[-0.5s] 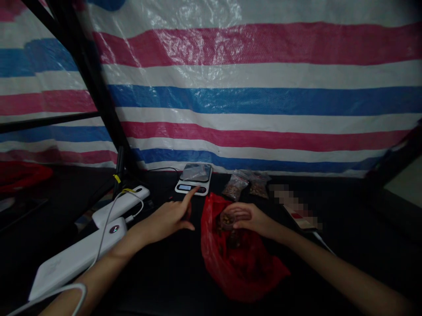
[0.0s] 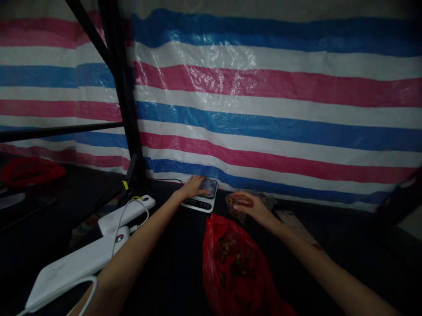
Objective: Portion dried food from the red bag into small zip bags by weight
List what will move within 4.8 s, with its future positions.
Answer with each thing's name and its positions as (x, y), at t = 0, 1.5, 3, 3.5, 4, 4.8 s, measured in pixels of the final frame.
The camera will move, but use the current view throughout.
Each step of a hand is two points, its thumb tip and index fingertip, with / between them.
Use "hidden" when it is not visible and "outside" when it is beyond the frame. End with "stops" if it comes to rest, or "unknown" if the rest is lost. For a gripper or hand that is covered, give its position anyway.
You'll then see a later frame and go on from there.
red plastic bag of dried food: (236, 268) (236, 268) (240, 280) (241, 280) (232, 272) (217, 259)
small clear plastic cup: (234, 203) (359, 259) (254, 245) (238, 243) (239, 242) (233, 202)
left hand: (209, 193)/(208, 180) (205, 183)/(203, 170) (220, 235)/(207, 238) (223, 225)/(224, 225) (229, 216)/(232, 215) (208, 195)/(208, 180)
right hand: (234, 208)/(232, 196) (366, 263)/(355, 240) (256, 251)/(249, 232) (244, 243)/(234, 235) (236, 248)/(232, 234) (231, 206)/(231, 197)

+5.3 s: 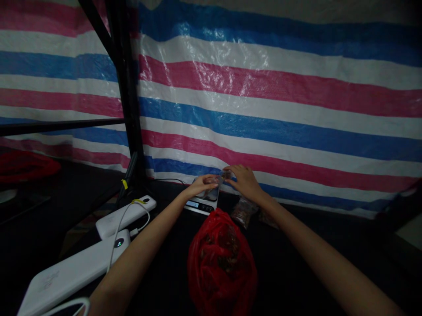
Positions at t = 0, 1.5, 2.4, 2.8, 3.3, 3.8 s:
red plastic bag of dried food: (222, 265) (222, 265) (225, 261) (222, 281) (228, 243) (231, 257)
small clear plastic cup: (226, 176) (317, 234) (315, 235) (325, 233) (248, 270) (253, 245)
left hand: (218, 186)/(220, 177) (246, 204)/(248, 199) (245, 222)/(245, 218) (235, 245)/(234, 238) (229, 206)/(231, 206) (228, 232)/(218, 223)
right hand: (226, 180)/(224, 171) (319, 235)/(309, 227) (317, 239)/(310, 230) (320, 235)/(317, 224) (252, 289)/(245, 263) (254, 250)/(250, 238)

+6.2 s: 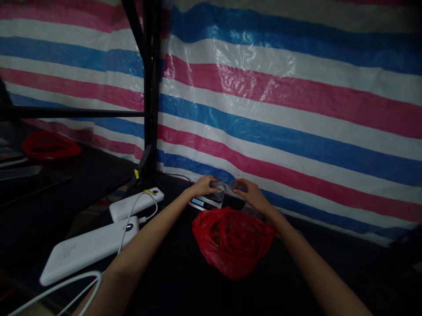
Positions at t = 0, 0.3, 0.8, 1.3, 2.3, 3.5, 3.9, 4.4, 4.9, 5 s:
red plastic bag of dried food: (232, 241) (232, 241) (232, 241) (228, 249) (225, 247) (242, 247) (246, 255) (234, 255) stops
small clear plastic cup: (233, 187) (225, 180) (237, 181) (238, 225) hidden (236, 233) (247, 227) (234, 192) (226, 178) (225, 178)
left hand: (221, 191)/(221, 183) (222, 187)/(223, 184) (218, 187)/(218, 179) (233, 244)/(227, 228) (204, 248)/(205, 248) (225, 236)/(224, 232) (230, 231)/(230, 222) (221, 200)/(222, 187) (222, 189)/(224, 182) (222, 190)/(223, 185)
right hand: (234, 190)/(233, 182) (230, 183)/(225, 177) (240, 186)/(236, 176) (244, 233)/(238, 220) (223, 230)/(218, 226) (232, 240)/(229, 227) (251, 233)/(244, 218) (236, 195)/(235, 187) (230, 182)/(225, 175) (229, 181)/(223, 176)

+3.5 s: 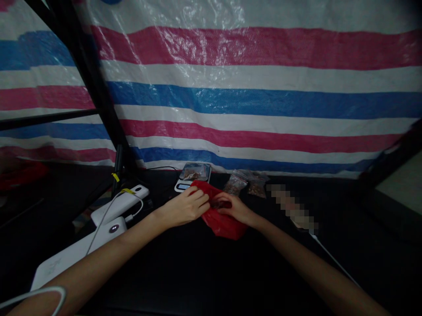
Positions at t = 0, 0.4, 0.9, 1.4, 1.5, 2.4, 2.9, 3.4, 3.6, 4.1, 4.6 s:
red plastic bag of dried food: (221, 215) (220, 221) (207, 224) (207, 224) (207, 224) (207, 224) (205, 226) (209, 218) (210, 218) (205, 213) (205, 213)
small clear plastic cup: (221, 205) (227, 197) (213, 168) (202, 157) (201, 158) (219, 218) (219, 221) (223, 214) (221, 213) (237, 193) (208, 165)
left hand: (206, 210)/(206, 207) (207, 205)/(209, 197) (205, 179)/(204, 167) (201, 168)/(203, 162) (201, 169)/(203, 164) (217, 191)/(219, 179) (212, 212)/(210, 203) (221, 200)/(222, 198) (220, 194)/(220, 195) (200, 179)/(199, 166) (197, 173)/(197, 165)
right hand: (218, 211)/(213, 201) (230, 201)/(224, 189) (214, 170)/(213, 163) (207, 159)/(201, 154) (205, 160)/(199, 156) (223, 226)/(217, 210) (219, 225)/(218, 216) (221, 216)/(221, 207) (220, 217)/(220, 207) (239, 195)/(233, 185) (207, 167)/(206, 160)

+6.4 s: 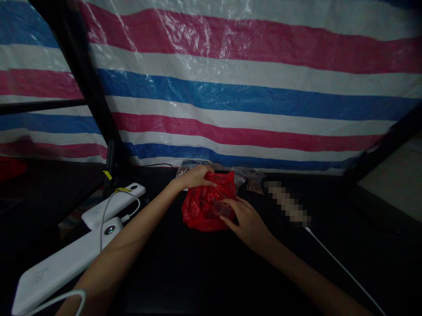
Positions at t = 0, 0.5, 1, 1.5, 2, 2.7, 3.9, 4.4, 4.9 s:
red plastic bag of dried food: (207, 204) (213, 204) (216, 204) (215, 203) (210, 200) stops
small clear plastic cup: (222, 209) (228, 203) (226, 201) (223, 199) (229, 166) (195, 155) (246, 213) stops
left hand: (218, 186)/(213, 181) (215, 195)/(220, 177) (218, 186)/(216, 190) (216, 185)/(217, 179) (197, 172)/(196, 157) (199, 165)/(200, 160) (194, 159)/(195, 159) (195, 161)/(197, 162) (210, 164)/(212, 165)
right hand: (224, 217)/(221, 203) (231, 208)/(227, 200) (228, 205)/(227, 197) (226, 205)/(227, 196) (228, 171)/(226, 162) (203, 155)/(196, 153) (301, 223)/(321, 205) (292, 224)/(310, 207) (277, 232)/(295, 203)

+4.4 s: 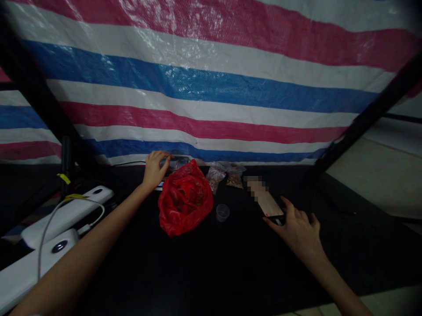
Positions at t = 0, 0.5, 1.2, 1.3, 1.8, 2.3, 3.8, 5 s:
red plastic bag of dried food: (185, 199) (185, 199) (176, 246) (169, 252) (189, 228) (184, 227) (174, 228) (168, 229)
partly filled clear zip bag: (176, 162) (173, 165) (169, 168) (169, 168) (169, 168) (169, 168) (169, 168) (177, 165)
left hand: (170, 158)/(173, 159) (184, 161)/(189, 161) (190, 221)/(196, 200) (191, 223)/(194, 206) (181, 207)/(190, 202) (170, 249)/(180, 208) (174, 209)/(176, 210) (179, 158)/(180, 163)
right hand: (267, 216)/(283, 198) (252, 227)/(269, 197) (226, 225)/(218, 209) (207, 252)/(194, 237) (220, 217)/(212, 215) (203, 231)/(198, 215) (182, 212)/(179, 211) (179, 213)/(178, 216)

